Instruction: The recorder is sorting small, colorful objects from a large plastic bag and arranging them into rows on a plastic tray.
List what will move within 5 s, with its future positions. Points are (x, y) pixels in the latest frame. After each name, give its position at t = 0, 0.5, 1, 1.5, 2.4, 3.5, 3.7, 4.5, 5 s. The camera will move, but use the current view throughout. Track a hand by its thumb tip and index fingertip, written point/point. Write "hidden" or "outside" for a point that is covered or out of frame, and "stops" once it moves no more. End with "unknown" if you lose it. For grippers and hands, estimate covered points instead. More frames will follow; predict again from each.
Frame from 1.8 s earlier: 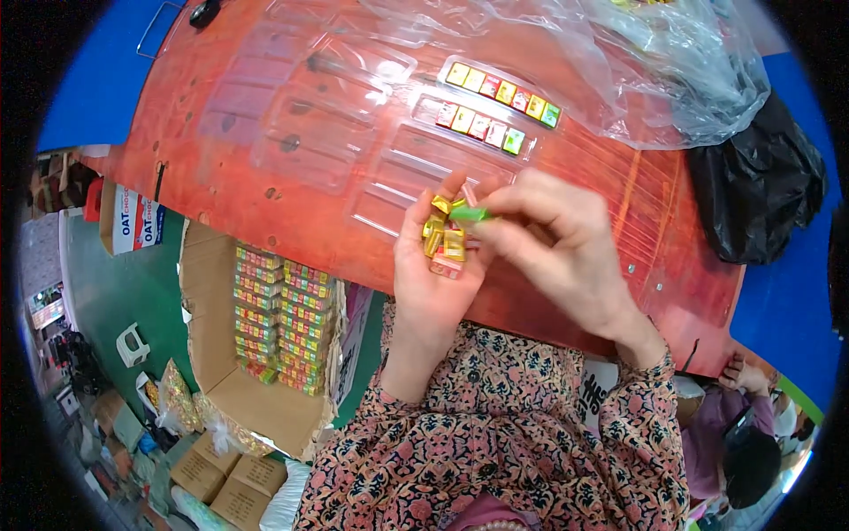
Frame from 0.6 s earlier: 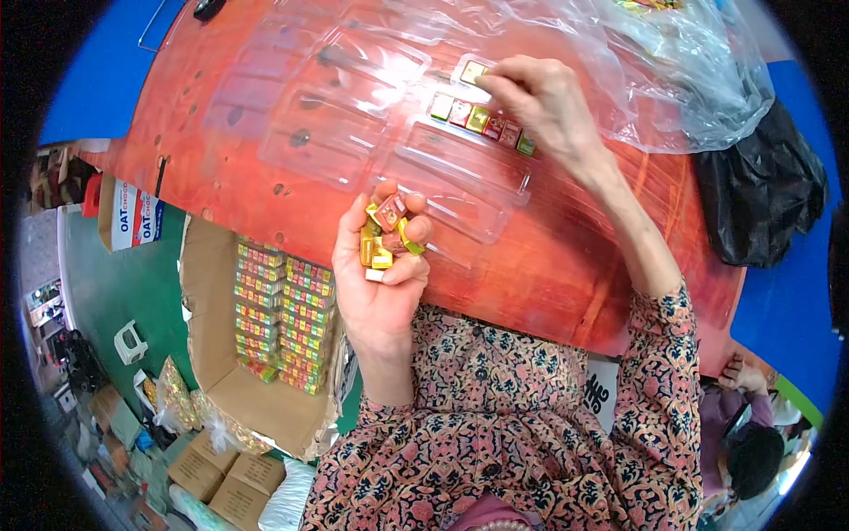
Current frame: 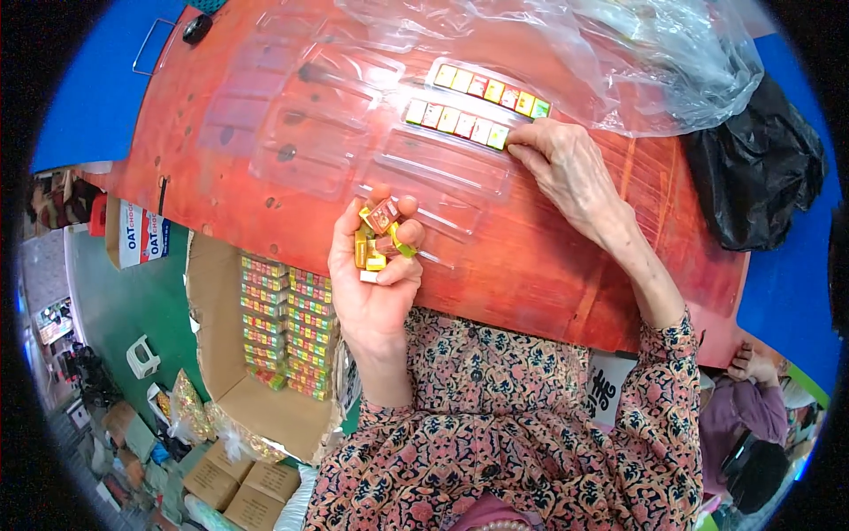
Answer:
small handful of wrapped candies: (379, 244) (377, 245) (393, 243) (385, 244) (416, 245) (387, 243) (387, 229) (408, 221) (406, 208)
yellow wrapped candy: hidden (541, 151) (526, 139) (512, 142) hidden hidden hidden hidden hidden
pink wrapped candy: (382, 215) (385, 213) (405, 211) (396, 212) (439, 217) (451, 167) stops
left hand: (348, 206)/(376, 189) (348, 203)/(381, 182) (362, 202)/(397, 182) (353, 204)/(387, 182) (387, 200)/(439, 180) (365, 204)/(406, 192) (361, 202)/(396, 185) (374, 194)/(409, 148) (371, 179)/(413, 126)
right hand: (522, 150)/(521, 142) (548, 117)/(523, 124) (533, 127)/(530, 108) (521, 133)/(523, 124) (452, 217)/(445, 190) (476, 149)/(481, 140) (479, 147)/(480, 135) (457, 174)/(456, 164) (443, 181)/(437, 154)

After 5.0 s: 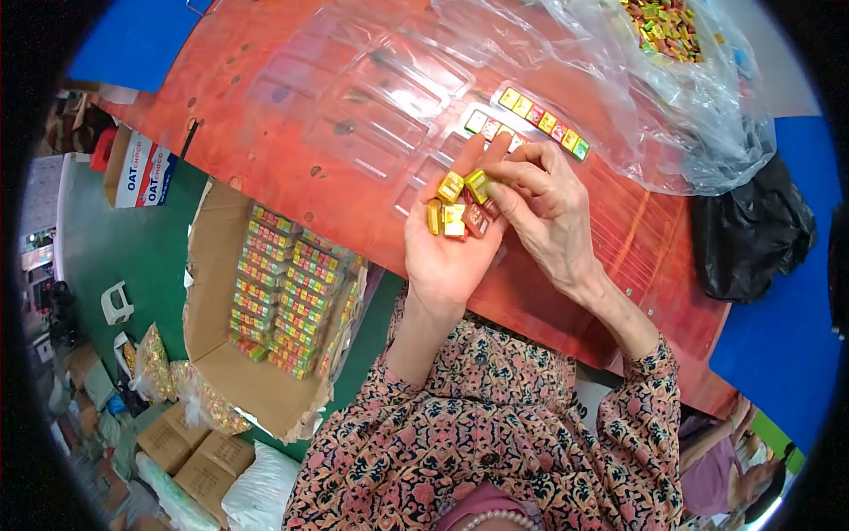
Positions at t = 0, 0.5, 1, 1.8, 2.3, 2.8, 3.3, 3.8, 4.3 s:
small handful of wrapped candies: (458, 207) (470, 203) (474, 204) (428, 210) (437, 202) (443, 197) (451, 192) (449, 200) (426, 204)
red wrapped candy: hidden (488, 181) (532, 151) (509, 192) (505, 190) (502, 199) (510, 193) (519, 186) (519, 186)
red wrapped candy: hidden hidden hidden hidden hidden hidden hidden (455, 208) (435, 225)
left hand: (435, 174)/(478, 137) (444, 169)/(493, 132) (447, 171)/(486, 140) (401, 178)/(436, 144) (409, 173)/(447, 149) unknown
right hand: (496, 192)/(495, 167) (517, 191)/(513, 170) (535, 172)/(538, 155) (516, 195)/(523, 185) (501, 192)/(509, 178) (499, 182)/(506, 173) (483, 229)/(489, 206) (459, 268)/(443, 239) (449, 256)/(450, 226)

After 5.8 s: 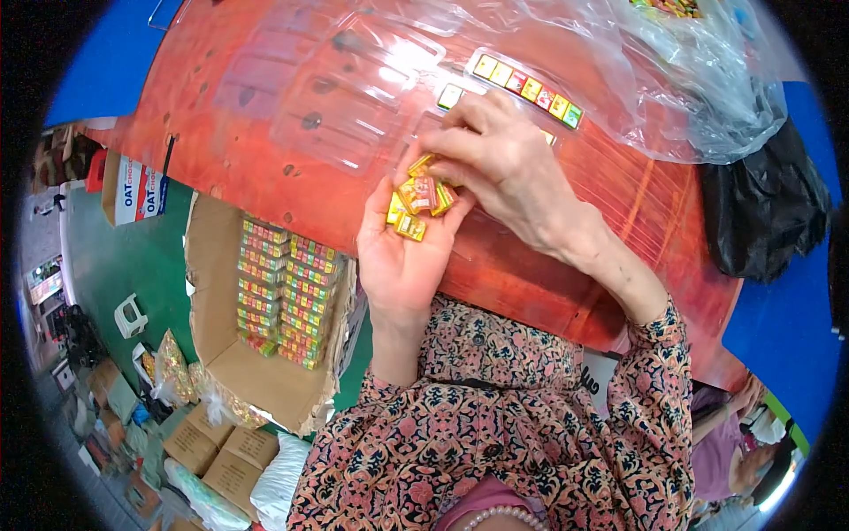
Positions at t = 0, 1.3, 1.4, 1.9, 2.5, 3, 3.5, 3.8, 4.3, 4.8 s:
small handful of wrapped candies: (417, 202) (430, 190) (432, 190) (433, 191) (460, 209) (417, 201) (414, 198) (418, 192) (470, 212) (463, 192)
yellow wrapped candy: (421, 165) (515, 174) (509, 171) stops
yellow wrapped candy: hidden (459, 172) (461, 172) (465, 172) (494, 182) (525, 170) (523, 175) (523, 174) (568, 102) hidden
pink wrapped candy: (423, 194) (430, 181) (435, 177) (437, 176) (465, 184) (444, 179) (444, 178) (451, 170) (488, 211) (478, 194)
left hand: (379, 181)/(417, 140) (393, 164)/(442, 142) (394, 163)/(445, 142) (398, 162)/(450, 139) (428, 174)/(475, 152) (382, 172)/(430, 146) (374, 171)/(427, 145) (375, 163)/(432, 133) (453, 184)/(480, 168) (441, 169)/(466, 158)
right hand: (445, 158)/(444, 140) (532, 178)/(537, 166) (527, 176)/(533, 165) (518, 183)/(522, 166) (519, 187)/(519, 168) (547, 173)/(548, 157) (542, 176)/(541, 163) (545, 170)/(544, 157) (561, 98)/(560, 82) outside

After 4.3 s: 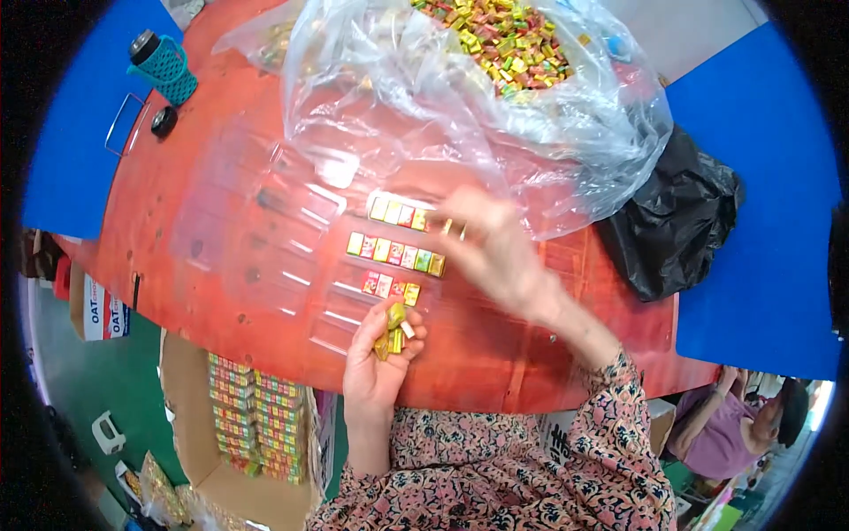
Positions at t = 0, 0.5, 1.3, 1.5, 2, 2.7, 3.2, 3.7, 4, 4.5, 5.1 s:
small handful of wrapped candies: (393, 333) (382, 321) (350, 377) (338, 375) (344, 379) (344, 372) (341, 371) (338, 363) (340, 364) (331, 372) (332, 369)
green wrapped candy: hidden hidden hidden (455, 261) (427, 291) stops
green wrapped candy: hidden hidden hidden (483, 238) (461, 283) (367, 254) (361, 270) stops
yellow wrapped candy: hidden hidden hidden hidden hidden (339, 357) (335, 356) (336, 349) (336, 349) (343, 267) (344, 272)
pink wrapped candy: (407, 329) (393, 320) (359, 369) (349, 368) (356, 370) (361, 360) (357, 359) (359, 340) (355, 343) (348, 349) (347, 350)
left hand: (374, 314)/(395, 295) (360, 306)/(380, 291) (323, 367)/(338, 348) (313, 364)/(327, 343) (323, 366)/(337, 348) (319, 365)/(338, 334) (315, 363)/(331, 332) (306, 350)/(331, 317) (308, 353)/(330, 321) (299, 360)/(324, 327) (299, 359)/(325, 327)
right hand: (441, 226)/(439, 211) (503, 64)/(516, 55) (508, 95)/(506, 86) (461, 244)/(459, 238) (436, 285)/(441, 279) (370, 260)/(362, 244) (364, 261)/(356, 257) (356, 286)/(353, 277) (350, 352)/(342, 332) (354, 253)/(348, 239) (351, 260)/(349, 250)

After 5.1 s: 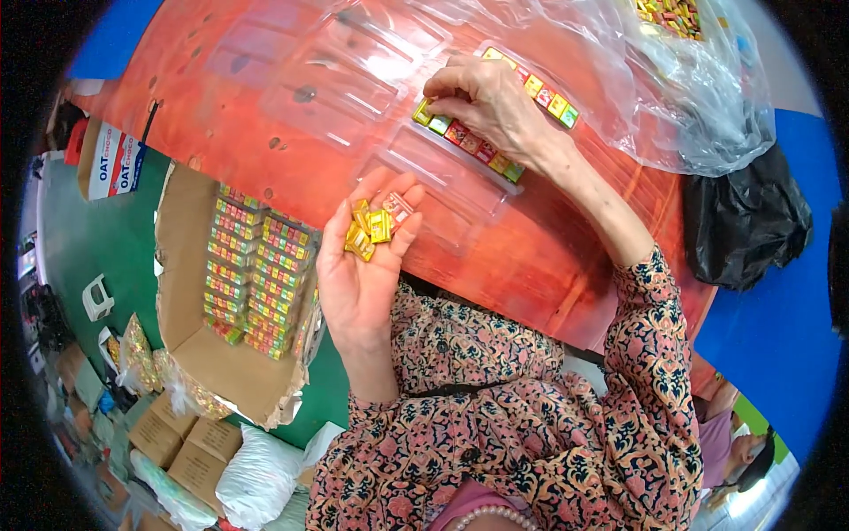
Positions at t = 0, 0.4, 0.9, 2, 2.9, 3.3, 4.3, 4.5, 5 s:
small handful of wrapped candies: (373, 226) (375, 227) (366, 234) (393, 237) (417, 221) outside hidden hidden hidden
pink wrapped candy: (398, 207) (401, 206) (391, 210) (480, 176) (468, 178) stops
left hand: (335, 204)/(379, 172) (334, 204)/(382, 171) (323, 212)/(373, 176) (371, 221)/(399, 183) (391, 200)/(417, 162) outside outside outside outside
right hand: (434, 105)/(435, 94) (462, 96)/(454, 79) (506, 93)/(489, 77) (486, 178)/(489, 165) (455, 221)/(457, 191) outside outside outside outside

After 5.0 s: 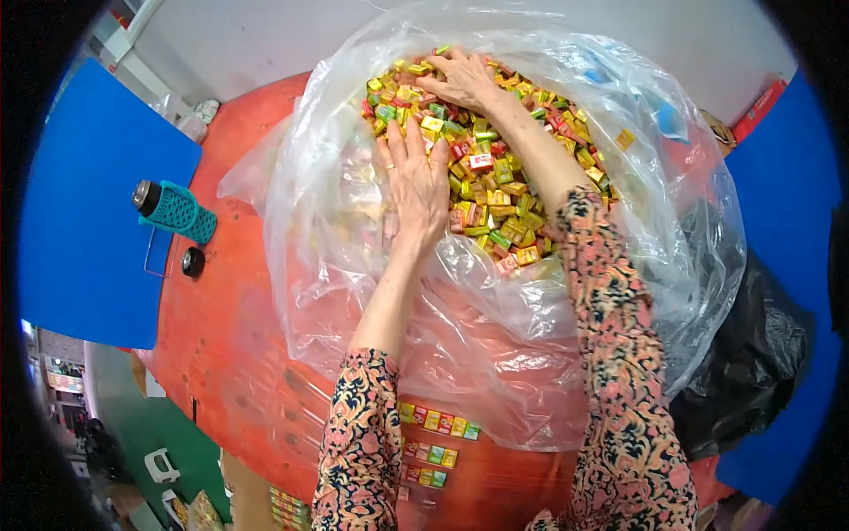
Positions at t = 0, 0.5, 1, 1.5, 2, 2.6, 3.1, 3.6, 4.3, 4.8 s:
large handful of wrapped candies: hidden hidden (453, 159) (484, 230) (469, 297) (429, 455) (366, 498) (356, 516) (361, 517) (380, 516)
red wrapped candy: hidden hidden hidden hidden hidden hidden (446, 438) (403, 479) stops
yellow wrapped candy: hidden hidden hidden hidden hidden hidden (368, 476) (357, 496) (361, 495) (376, 495)
left hand: (446, 143)/(412, 121) (469, 147)/(447, 130) (414, 152)/(444, 137) (426, 203)/(460, 166) (410, 272)/(457, 239) (389, 427)/(419, 419) (331, 479)/(351, 466) (324, 501)/(341, 486) (329, 499)/(347, 486) (347, 494)/(370, 486)
right hand: (421, 81)/(433, 62) (472, 122)/(481, 119) (439, 140)/(441, 153) (518, 148)/(497, 123) (511, 332)/(508, 312) (430, 486)/(421, 483) (453, 433)/(455, 421) (407, 474)/(410, 464) (409, 471)/(412, 468) (386, 496)/(381, 489)

